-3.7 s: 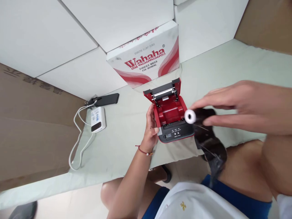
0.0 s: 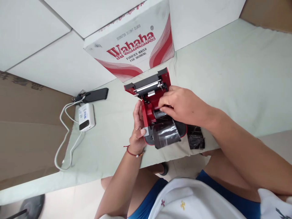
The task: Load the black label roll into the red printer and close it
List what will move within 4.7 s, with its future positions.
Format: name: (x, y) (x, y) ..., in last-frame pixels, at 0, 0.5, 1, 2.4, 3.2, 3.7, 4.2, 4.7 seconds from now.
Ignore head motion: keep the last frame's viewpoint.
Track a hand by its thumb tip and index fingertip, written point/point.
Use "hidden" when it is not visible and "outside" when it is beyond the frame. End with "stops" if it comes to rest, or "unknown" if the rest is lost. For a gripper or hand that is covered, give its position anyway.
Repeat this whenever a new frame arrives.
black marbled label roll, shorter tail: (196, 136) (196, 136) (196, 136) (193, 113) (158, 125) (161, 123) (163, 121) (160, 131)
black marbled label roll, longer tail: (164, 123) (162, 125) (159, 123) (206, 101) stops
left hand: (146, 130)/(140, 102) (145, 130)/(146, 103) (145, 130)/(146, 104) (144, 130)/(144, 103) (146, 131)/(142, 105) (163, 146)/(172, 141) (164, 147)/(175, 141) (155, 161)/(157, 148)
right hand: (161, 107)/(162, 110) (163, 110)/(163, 114) (168, 107)/(166, 114) (198, 108)/(189, 106) (163, 113)/(158, 113) (166, 111)/(166, 118) (165, 86)/(156, 72) (173, 119)/(169, 120)

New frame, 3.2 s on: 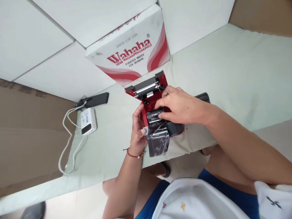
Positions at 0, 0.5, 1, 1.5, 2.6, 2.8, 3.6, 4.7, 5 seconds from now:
black marbled label roll, shorter tail: (157, 125) (160, 123) (162, 120) (159, 129) hidden hidden (162, 120) stops
left hand: (146, 130)/(142, 106) (162, 145)/(170, 138) (163, 146)/(174, 139) (155, 157)/(156, 143) (147, 130)/(129, 106) (150, 130)/(131, 107) (148, 130)/(141, 106) (144, 126)/(141, 108) (130, 122)/(136, 110)
right hand: (161, 113)/(157, 113) (165, 111)/(165, 118) (161, 88)/(153, 76) (171, 117)/(167, 119) unknown

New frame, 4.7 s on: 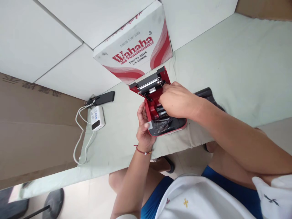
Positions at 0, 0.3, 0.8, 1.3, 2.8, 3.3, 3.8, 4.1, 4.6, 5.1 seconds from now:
red and black label printer: (162, 109) (162, 109) (163, 109) (162, 109) (158, 111) stops
black marbled label roll, shorter tail: (163, 116) (163, 115) (163, 115) (161, 114) (194, 127) stops
black marbled label roll, longer tail: (205, 95) (205, 95) (205, 95) (205, 95) (205, 100) (169, 115) (163, 123) stops
left hand: (147, 120)/(144, 104) (134, 117)/(139, 106) (140, 113)/(142, 111) (143, 113)/(149, 114) (135, 122)/(138, 122) (128, 127)/(133, 127) (139, 134)/(142, 131) (153, 154)/(155, 143) (147, 148)/(146, 137) (142, 142)/(144, 139)
right hand: (165, 103)/(166, 108) (168, 103)/(164, 107) (169, 104)/(166, 107) (166, 105)/(163, 108) (205, 90)/(196, 86) (166, 111)/(157, 112) (163, 107)/(164, 114) (159, 103)/(156, 109) (151, 90)/(143, 78) (171, 110)/(165, 115)

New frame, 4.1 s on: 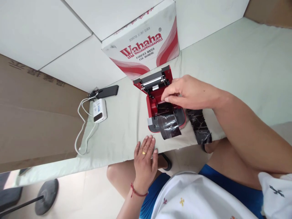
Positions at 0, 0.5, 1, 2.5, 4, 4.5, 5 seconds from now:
black marbled label roll, longer tail: (167, 116) (167, 116) (167, 116) (167, 116) hidden (167, 110) (216, 103)
left hand: (154, 149)/(156, 138) (149, 143)/(149, 132) (146, 135)/(149, 131) (152, 117)/(138, 93) (150, 112)/(151, 96) stops
right hand: (166, 98)/(162, 104) (160, 84)/(152, 73) (177, 106)/(170, 111) (177, 104)/(170, 113) unknown

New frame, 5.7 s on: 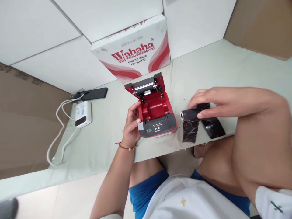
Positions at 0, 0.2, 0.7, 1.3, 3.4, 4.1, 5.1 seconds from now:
black marbled label roll, shorter tail: (173, 123) (166, 116) (159, 121) (154, 121) (153, 116) (156, 118) (177, 128)
black marbled label roll, longer tail: (212, 124) (212, 124) (212, 124) (212, 124) (212, 124) (212, 124) (207, 113)
left hand: (139, 120)/(139, 103) (141, 118)/(138, 102) (144, 116)/(140, 101) (122, 90)/(130, 91) (144, 126)/(135, 94) (140, 121)/(135, 94) (143, 118)/(135, 94)

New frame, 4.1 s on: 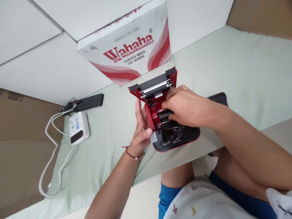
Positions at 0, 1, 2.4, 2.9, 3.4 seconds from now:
black marbled label roll, shorter tail: (168, 123) (203, 136) stops
black marbled label roll, longer tail: (219, 100) (222, 109) (174, 127) stops
left hand: (152, 130)/(139, 98) (154, 127)/(139, 97) (145, 120)/(138, 98) (129, 120)/(133, 97) (115, 133)/(147, 119)
right hand: (171, 111)/(168, 115) (215, 101)/(206, 97) (170, 112)/(171, 119) (161, 90)/(153, 83) (175, 113)/(175, 116)

